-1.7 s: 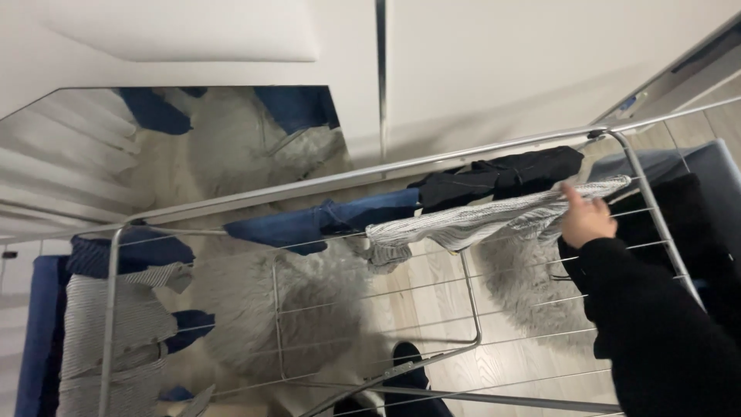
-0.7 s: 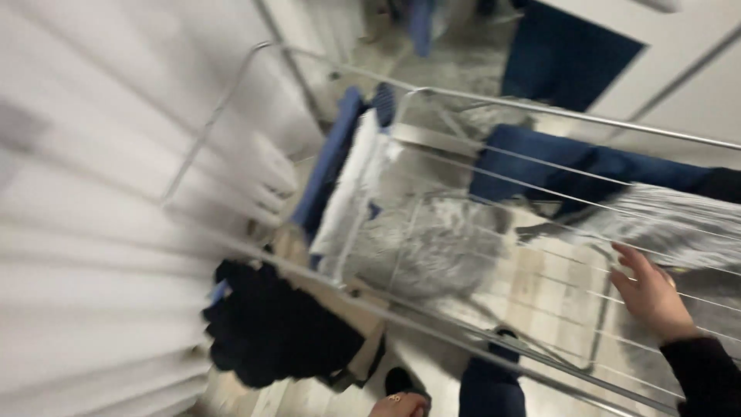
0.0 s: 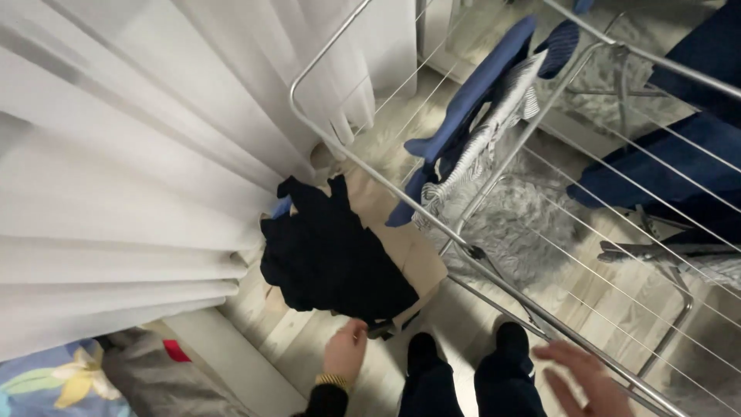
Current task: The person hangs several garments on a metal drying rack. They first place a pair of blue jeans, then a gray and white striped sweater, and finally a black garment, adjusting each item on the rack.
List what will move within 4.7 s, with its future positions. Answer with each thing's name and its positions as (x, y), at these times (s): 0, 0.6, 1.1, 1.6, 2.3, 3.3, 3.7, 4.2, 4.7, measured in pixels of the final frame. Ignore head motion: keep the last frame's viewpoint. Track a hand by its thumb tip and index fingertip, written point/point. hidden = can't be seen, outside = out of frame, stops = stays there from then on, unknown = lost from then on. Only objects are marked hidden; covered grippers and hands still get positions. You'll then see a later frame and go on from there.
black long-sleeved top: (345, 257) (345, 257) (345, 261) (345, 262) (343, 287) outside outside outside (589, 401)
left hand: (362, 332)/(365, 329) (348, 301)/(332, 283) (342, 282)/(334, 283) (352, 297)/(349, 295) (405, 369)/(406, 358) outside outside outside/(645, 406) outside
right hand: (551, 371)/(540, 349) (530, 402)/(513, 384) (529, 385)/(514, 368) (501, 386)/(486, 372) (443, 411)/(430, 370) outside outside outside outside

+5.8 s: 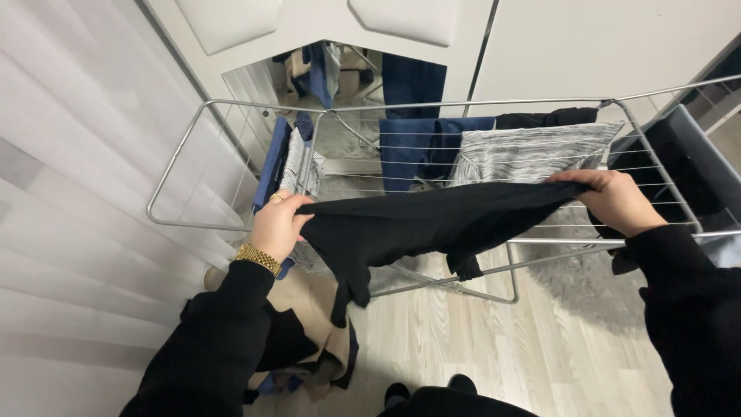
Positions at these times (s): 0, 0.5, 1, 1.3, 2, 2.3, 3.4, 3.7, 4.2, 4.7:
black long-sleeved top: (423, 222) (428, 220) (430, 243) (418, 252) (430, 221) (443, 163) (388, 146) (387, 163) (388, 173) (388, 183)
left hand: (311, 214)/(314, 206) (295, 183)/(293, 178) (320, 229)/(321, 220) (323, 241)/(319, 235) (317, 202)/(300, 194) (319, 137)/(324, 121) (328, 103)/(328, 96) (337, 134)/(342, 125) (340, 147)/(337, 137) (342, 154)/(336, 156)
right hand: (586, 196)/(549, 181) (579, 171)/(567, 156) (582, 206)/(572, 186) (560, 221)/(553, 212) (559, 187)/(556, 176) (585, 124)/(585, 112) (466, 104)/(467, 94) (454, 138)/(448, 126) (444, 147)/(445, 135) (439, 150)/(442, 152)

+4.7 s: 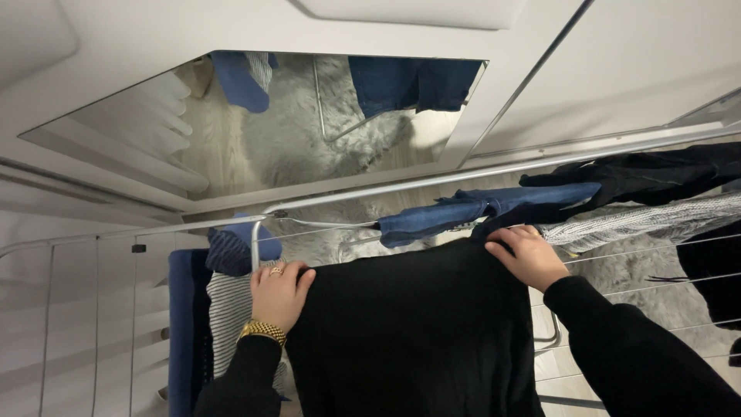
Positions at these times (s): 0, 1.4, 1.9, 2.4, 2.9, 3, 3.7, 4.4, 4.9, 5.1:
black long-sleeved top: (411, 330) (423, 384) (422, 382) (433, 403) (414, 379) (411, 381) (414, 341) (401, 312) (398, 289) (400, 287)
left hand: (316, 274)/(304, 267) outside outside outside outside/(251, 410) outside/(224, 410) (236, 375)/(247, 339) (248, 329)/(248, 306) (295, 364)/(276, 340) (309, 386)/(280, 364)
right hand: (488, 246)/(490, 239) outside/(536, 377) outside/(528, 396) (554, 380)/(542, 384) (576, 342)/(553, 335) (568, 347)/(546, 332) (583, 323)/(561, 288) (562, 291)/(542, 258) (534, 327)/(527, 314) (540, 359)/(531, 347)

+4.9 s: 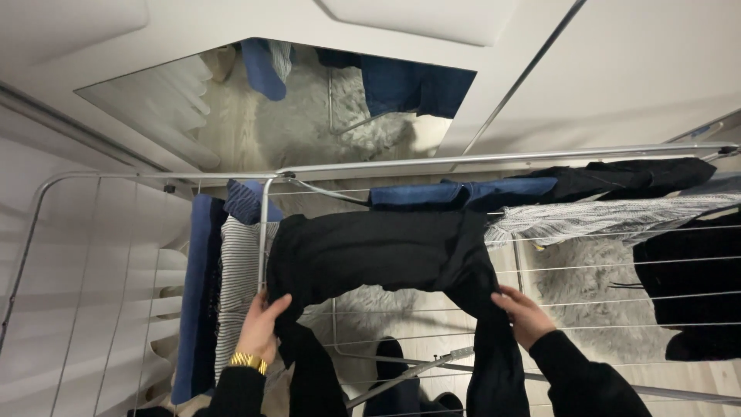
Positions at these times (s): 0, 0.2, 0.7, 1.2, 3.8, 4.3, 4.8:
left hand: (290, 298)/(275, 283) (299, 318)/(275, 305) (299, 380)/(277, 363) (322, 414)/(314, 386) unknown
right hand: (494, 297)/(491, 289) (496, 324)/(491, 317) (502, 384)/(501, 372) outside/(516, 398) (458, 254)/(471, 244) (466, 227)/(478, 232) (477, 228)/(487, 243)

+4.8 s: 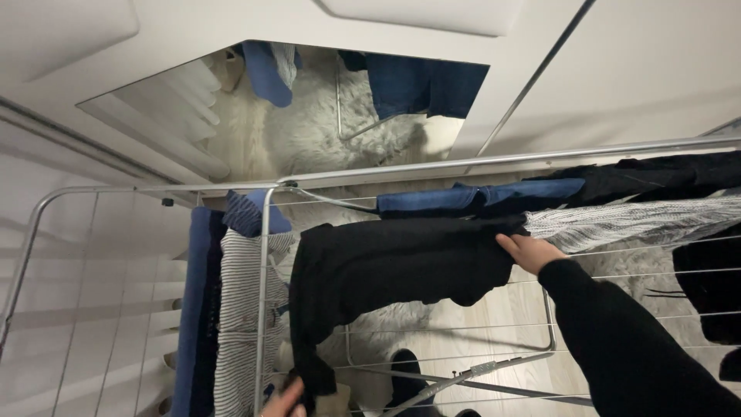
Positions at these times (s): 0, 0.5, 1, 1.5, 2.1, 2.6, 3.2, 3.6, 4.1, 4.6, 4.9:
black long-sleeved top: (399, 262) (381, 276) (386, 267) (392, 263) (394, 261) (395, 261) (398, 266) (395, 249) stops
left hand: (298, 401)/(291, 369) (255, 299)/(182, 273) (327, 312)/(311, 272) (330, 270)/(314, 256) (329, 265)/(320, 251) (317, 318)/(317, 304) (311, 281)/(318, 270) (330, 275)/(314, 252) (317, 273)/(313, 261) (325, 264)/(312, 242) (321, 265)/(304, 253)
right hand: (496, 238)/(508, 253) (531, 301)/(537, 272) (544, 329)/(548, 300) (544, 332)/(547, 306) (528, 332)/(529, 305) (488, 308)/(486, 276) (501, 261)/(495, 259) (482, 255)/(486, 239) (488, 255)/(495, 245) (486, 257)/(487, 240) (490, 252)/(500, 241)

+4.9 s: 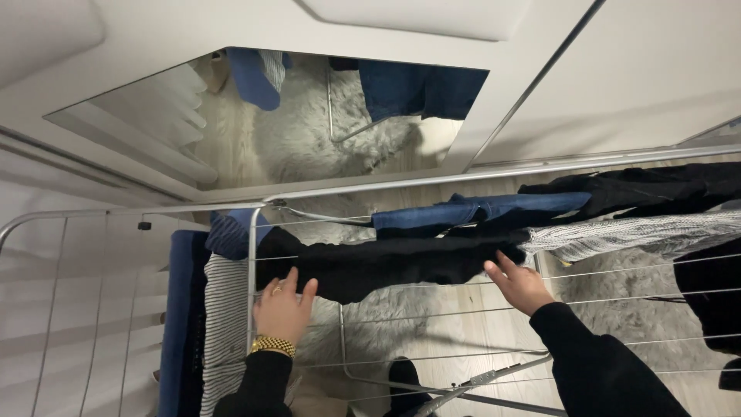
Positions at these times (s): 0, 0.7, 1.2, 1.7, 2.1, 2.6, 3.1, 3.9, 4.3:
black long-sleeved top: (394, 263) (409, 247) (411, 252) (409, 252) (403, 255) (398, 240) (401, 262) (390, 254) (389, 264)
left hand: (313, 284)/(294, 270) (321, 265)/(307, 263) (327, 269)/(310, 272) (304, 263)/(300, 272) (267, 249)/(264, 257) (257, 256)/(256, 262) (299, 264)/(303, 254) (289, 294)/(278, 262) (307, 333)/(292, 303)
right hand: (490, 264)/(500, 251) (513, 250)/(522, 253) (506, 253)/(515, 247) (510, 246)/(517, 243) (534, 217)/(533, 219) (502, 227)/(510, 217) (486, 243)/(495, 232) (500, 248)/(495, 231) (509, 263)/(503, 236)

